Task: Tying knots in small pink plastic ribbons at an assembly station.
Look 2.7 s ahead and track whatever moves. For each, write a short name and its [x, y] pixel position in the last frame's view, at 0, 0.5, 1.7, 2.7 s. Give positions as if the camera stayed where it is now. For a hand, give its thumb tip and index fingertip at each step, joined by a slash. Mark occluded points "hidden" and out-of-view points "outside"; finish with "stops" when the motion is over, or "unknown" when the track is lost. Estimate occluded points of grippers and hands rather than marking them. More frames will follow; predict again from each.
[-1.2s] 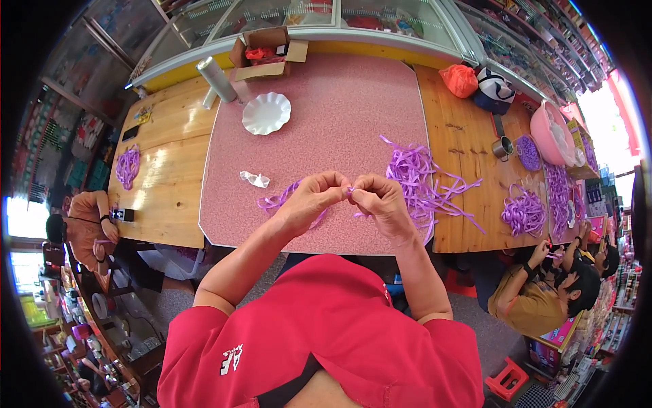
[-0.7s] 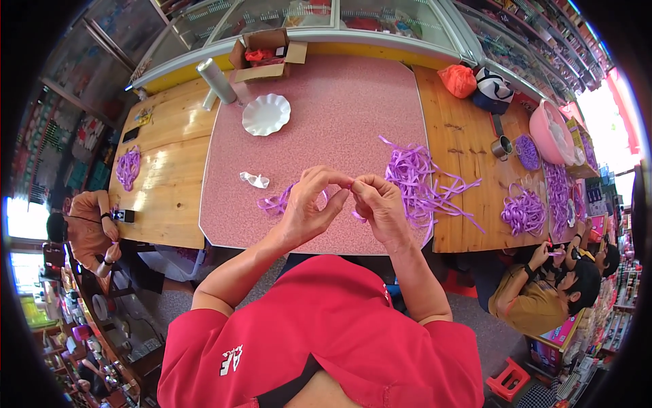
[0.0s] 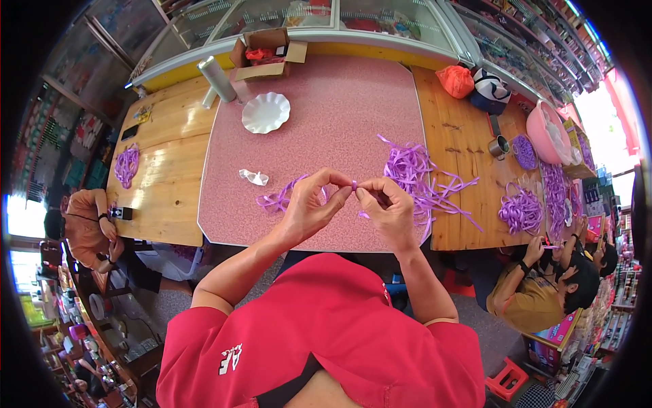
pinkish-purple ribbon: [354, 187] [359, 194] [359, 201] [358, 203]
left hand: [348, 193]/[347, 184] [351, 198]/[350, 191] [355, 204]/[352, 199] [348, 210]/[361, 190]
right hand: [360, 191]/[359, 190] [366, 197]/[365, 194] [365, 202]/[366, 197] [364, 203]/[365, 204]

